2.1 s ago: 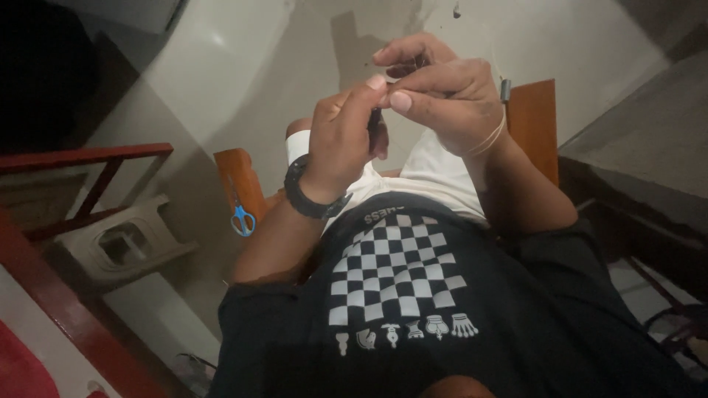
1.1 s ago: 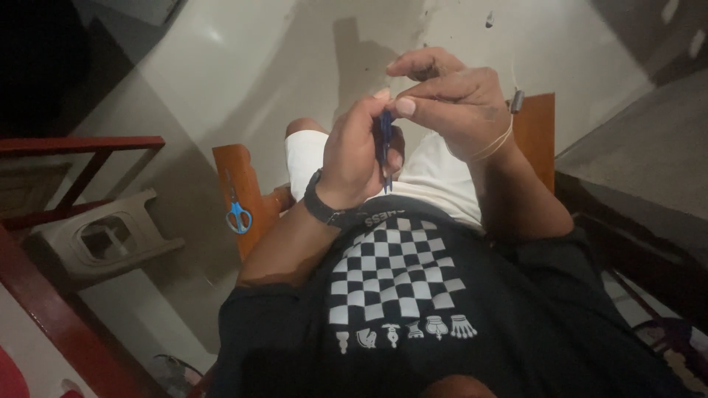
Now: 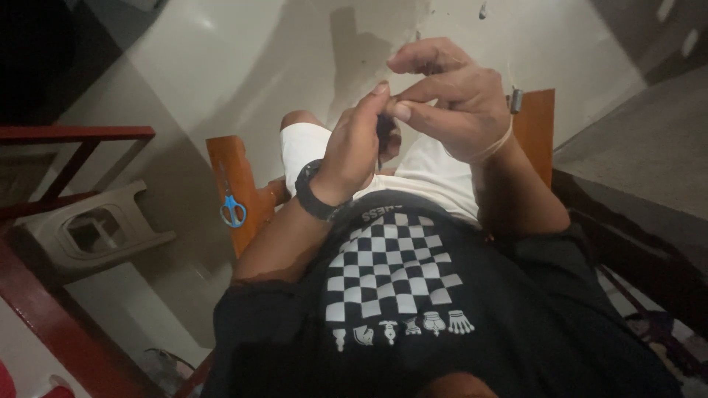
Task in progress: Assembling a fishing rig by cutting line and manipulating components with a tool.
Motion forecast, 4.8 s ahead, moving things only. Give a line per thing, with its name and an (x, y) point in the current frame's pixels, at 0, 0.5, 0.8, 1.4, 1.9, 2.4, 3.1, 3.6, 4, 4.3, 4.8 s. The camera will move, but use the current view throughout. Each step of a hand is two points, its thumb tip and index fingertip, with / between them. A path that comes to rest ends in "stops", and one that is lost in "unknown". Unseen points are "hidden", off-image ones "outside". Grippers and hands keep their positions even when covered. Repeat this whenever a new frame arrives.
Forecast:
blue plastic netting needle: (383, 130) (383, 134) (258, 99) (262, 129) (266, 153) (152, 168) (92, 175) (255, 177) (298, 182) (282, 181) (255, 163)
white fishing line with lead sinkers: (504, 134) (512, 129) (534, 117) (521, 124) (526, 112) (529, 112) (531, 109) hidden hidden hidden (592, 115)
left hand: (381, 84)/(405, 124) (361, 82)/(414, 77) (179, 63)/(222, 27) (265, 100)/(267, 57) (263, 140)/(292, 118) (114, 164)/(149, 157) (35, 183)/(73, 152) (239, 158)/(245, 121) (282, 150)/(321, 148) (271, 151)/(288, 145) (224, 146)/(267, 122)
right hand: (397, 109)/(393, 108) (410, 83)/(408, 91) (429, 77)/(432, 77) (470, 69)/(463, 79) (468, 49)/(464, 66) (468, 46)/(456, 58) (471, 43)/(463, 51) (587, 34)/(574, 18) unknown

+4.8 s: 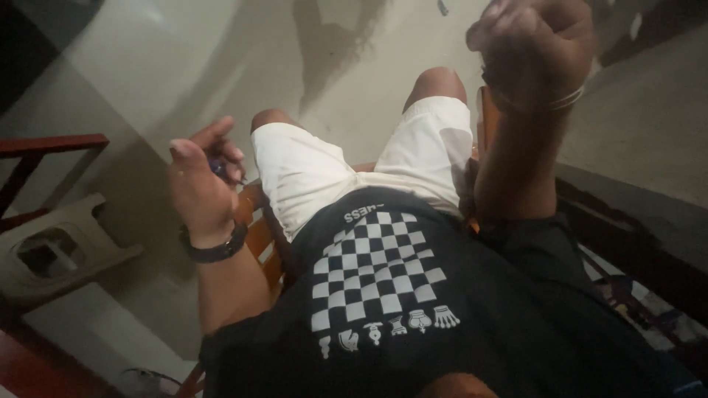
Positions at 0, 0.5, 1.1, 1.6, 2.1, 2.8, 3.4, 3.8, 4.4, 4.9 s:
blue plastic netting needle: (219, 169) (214, 144) (401, 113) (383, 129) (355, 117) (363, 132) (381, 118) (376, 120) (364, 127) (345, 144)
white fishing line with lead sinkers: (562, 102) (546, 107) (523, 123) (524, 129) (526, 127) (525, 131) (521, 131) (516, 133) (493, 136) (481, 127)
left hand: (181, 154)/(229, 123) (231, 131)/(234, 109) (436, 77)/(431, 55) (408, 86)/(410, 74) (398, 81)/(392, 73) (422, 114)/(404, 65) (429, 94)/(427, 83) (420, 93)/(420, 93) (372, 109)/(381, 109) (351, 127)/(355, 124)
right hand: (519, 18)/(510, 31) (489, 36)/(482, 44) (441, 66)/(427, 71) (438, 62)/(432, 67) (456, 59)/(451, 62) (448, 65)/(450, 68) (443, 70)/(441, 77) (439, 77)/(438, 80) (464, 83)/(452, 95) (473, 57)/(454, 76)

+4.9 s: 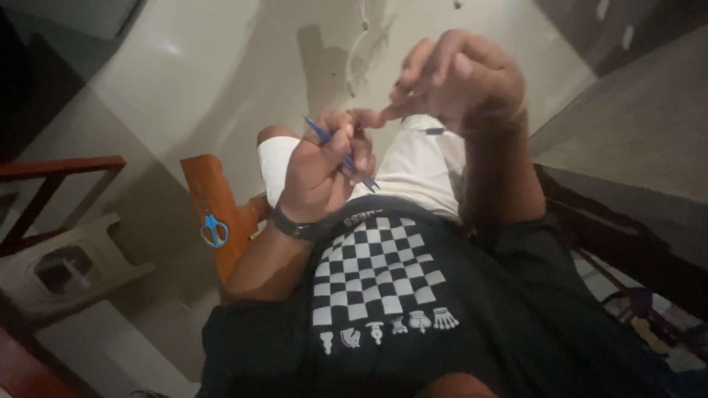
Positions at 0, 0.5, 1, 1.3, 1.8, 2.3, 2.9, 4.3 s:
blue plastic netting needle: (341, 154) (340, 167) (322, 168) (310, 171) (308, 228) (295, 247) (283, 193) (402, 109)
white fishing line with lead sinkers: (465, 133) (464, 132) (450, 165) (443, 164) (414, 173) (411, 167) (431, 162) (487, 170)
left hand: (346, 138)/(349, 135) (352, 161)/(356, 162) (338, 167)/(345, 167) (328, 176)/(334, 176) (336, 244)/(340, 244) (324, 261)/(328, 260) (306, 200)/(312, 204) (407, 103)/(421, 89)
right hand: (452, 70)/(434, 87) (480, 38)/(473, 46) (468, 81)/(422, 90) (462, 96)/(427, 84) (440, 11)/outside outside (441, 42)/(385, 55) (442, 95)/(434, 82)

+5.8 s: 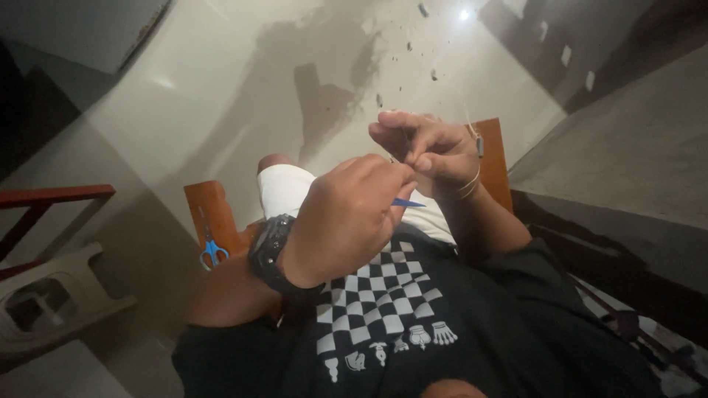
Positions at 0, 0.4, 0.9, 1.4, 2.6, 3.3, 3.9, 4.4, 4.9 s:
blue plastic netting needle: (398, 202) (387, 190) (383, 154) (394, 150) (423, 131) (480, 172) (510, 287) (469, 237) (437, 212)
white fishing line with lead sinkers: (471, 186) (474, 186) (477, 187) (482, 186) (480, 183) (493, 151) (476, 174) (488, 166) (489, 174)
left hand: (400, 188)/(401, 193) (393, 196)/(405, 173) (345, 150)/(375, 140) (359, 149)/(378, 148) (442, 148)/(446, 132) (540, 228)/(551, 233) (491, 278)/(502, 277) (460, 257)/(462, 226) (442, 211)/(430, 160)
right hand: (416, 166)/(409, 164) (425, 168)/(419, 170) (435, 166)/(431, 168) (437, 167)/(434, 171) (417, 174)/(412, 167) (423, 155)/(424, 153) (450, 135)/(452, 140) (465, 134)/(464, 138) (460, 137)/(458, 143)

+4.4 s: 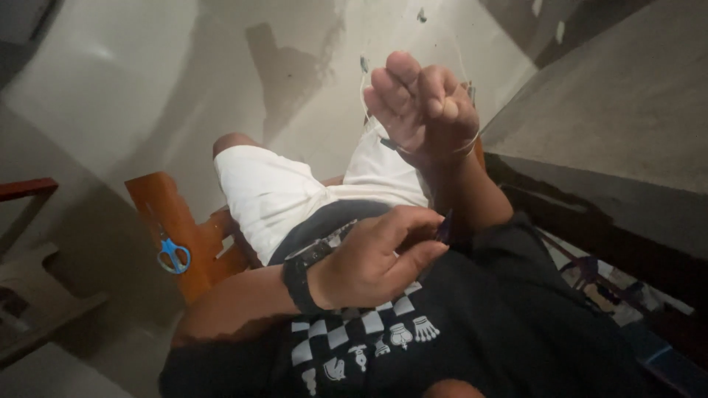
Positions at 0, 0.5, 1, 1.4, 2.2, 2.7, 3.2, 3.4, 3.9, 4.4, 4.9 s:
blue plastic netting needle: (445, 229) (409, 207) (403, 176) (346, 184) (241, 256) (320, 283) (354, 261) (371, 256) (378, 251) (342, 228) (322, 138)
white fishing line with lead sinkers: (462, 147) (464, 156) (465, 157) (460, 160) (450, 156) (447, 155) (451, 153) (450, 155) (449, 159) (448, 162) (454, 163)
left hand: (436, 252)/(438, 217) (414, 206)/(398, 148) (407, 178)/(389, 110) (345, 198)/(334, 187) (272, 245)/(273, 213) (315, 287)/(325, 282) (348, 254)/(347, 268) (361, 250)/(362, 259) (370, 242)/(373, 244) (351, 236)/(346, 225) (310, 138)/(346, 95)
right hand: (437, 111)/(435, 116) (431, 115)/(429, 122) (429, 119)/(427, 125) (411, 125)/(412, 125) (394, 122)/(395, 125) (395, 118)/(395, 120) (398, 120)/(397, 122) (395, 128)/(392, 128) (403, 140)/(399, 134) (401, 150)/(394, 142) (406, 145)/(406, 148)

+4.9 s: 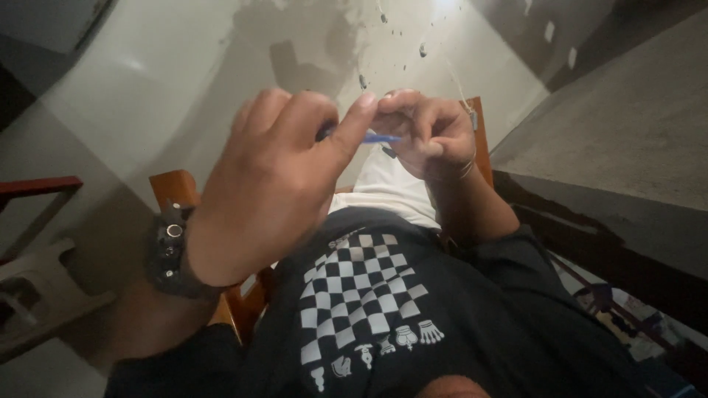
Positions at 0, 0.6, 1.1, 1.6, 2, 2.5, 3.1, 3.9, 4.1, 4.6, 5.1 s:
blue plastic netting needle: (348, 135) (364, 108) (379, 111) (373, 104) (457, 229) (409, 228) (405, 233) (399, 208) (382, 193) (305, 148) (208, 231)
white fishing line with lead sinkers: (467, 167) (472, 169) (474, 167) (479, 112) (470, 162) (470, 165) (475, 167) (474, 166) (470, 172) (468, 170) (465, 164)
left hand: (337, 135)/(373, 96) (369, 98)/(384, 108) (398, 105)/(400, 116) (456, 161)/(466, 172) (469, 273)/(478, 273) (403, 214)/(383, 175) (401, 196)/(389, 172) (388, 169)/(394, 125) (367, 159)/(359, 116) (268, 139)/(265, 127) (217, 245)/(224, 225)
right hand: (423, 149)/(422, 152) (430, 147)/(426, 145) (429, 146)/(430, 141) (433, 149)/(418, 141) (419, 141)/(416, 139) (422, 141)/(419, 142) (428, 141)/(428, 143) (428, 140)/(428, 142) (431, 141)/(430, 145) (428, 139)/(428, 144) (421, 142)/(417, 141)

